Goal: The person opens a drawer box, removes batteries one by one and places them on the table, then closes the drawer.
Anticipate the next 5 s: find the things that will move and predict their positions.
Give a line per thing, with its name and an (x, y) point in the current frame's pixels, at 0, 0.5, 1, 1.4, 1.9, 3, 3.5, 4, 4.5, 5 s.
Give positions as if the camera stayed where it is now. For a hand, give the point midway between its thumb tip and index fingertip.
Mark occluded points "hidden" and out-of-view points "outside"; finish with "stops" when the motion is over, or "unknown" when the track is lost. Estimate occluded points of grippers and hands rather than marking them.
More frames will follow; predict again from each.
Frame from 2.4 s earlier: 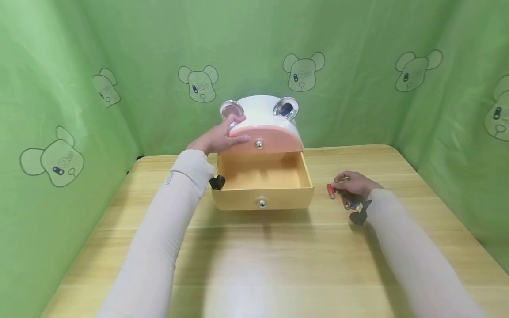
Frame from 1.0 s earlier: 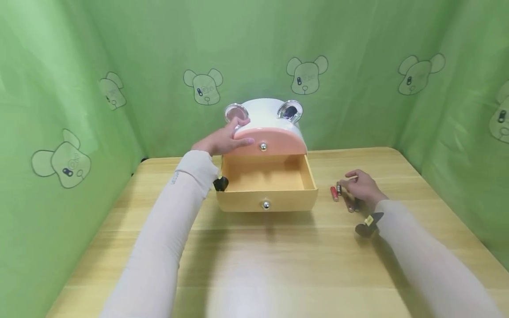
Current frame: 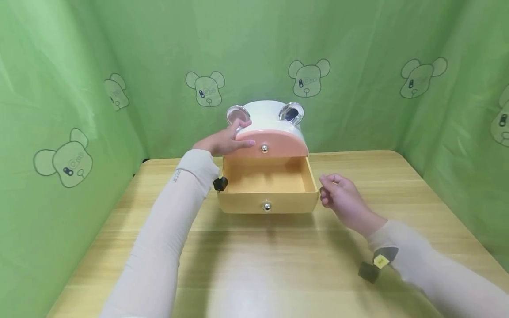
yellow drawer: (267, 188) (267, 188) (267, 188) (266, 189) (267, 188) (267, 180) (266, 176) (265, 173) (266, 170) (266, 168)
right hand: (330, 181) (310, 202) (278, 214) (273, 211) (275, 208) (276, 191) (276, 185) (276, 178) (275, 174) (275, 172)

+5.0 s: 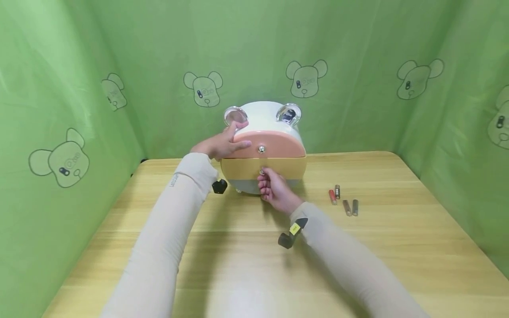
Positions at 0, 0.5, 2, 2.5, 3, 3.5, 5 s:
grey drawer: (253, 186) (253, 186) (265, 184) (266, 184) (265, 184) (265, 184) (266, 196)
right hand: (272, 172) (275, 171) (275, 188) (275, 189) (275, 190) (275, 189) (276, 210)

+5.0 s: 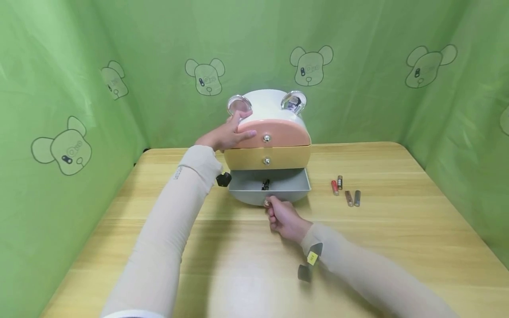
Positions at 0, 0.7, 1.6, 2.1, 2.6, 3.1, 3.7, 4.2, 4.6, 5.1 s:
black battery: (267, 185) (267, 185) (267, 185) (267, 185) (267, 185) (267, 185) (267, 185) (267, 185) (267, 185) (265, 198)
right hand: (278, 202) (277, 212) (276, 219) (268, 216) (268, 187) (270, 180) (274, 187) (278, 191) (279, 194) (280, 196)

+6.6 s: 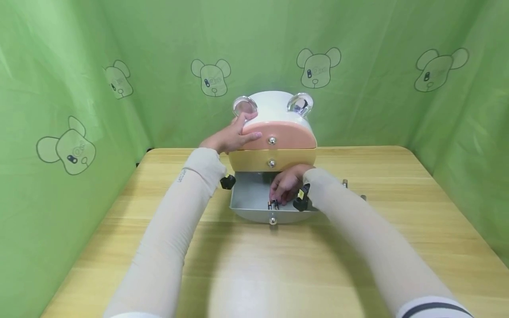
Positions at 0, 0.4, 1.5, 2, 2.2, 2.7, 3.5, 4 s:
black battery: (277, 204) (275, 204) (277, 203) (272, 196) (271, 194) (274, 189) (284, 186) (289, 183)
right hand: (285, 201) (285, 201) (285, 200) (289, 196) (288, 195) (289, 192) (298, 189) (304, 186)

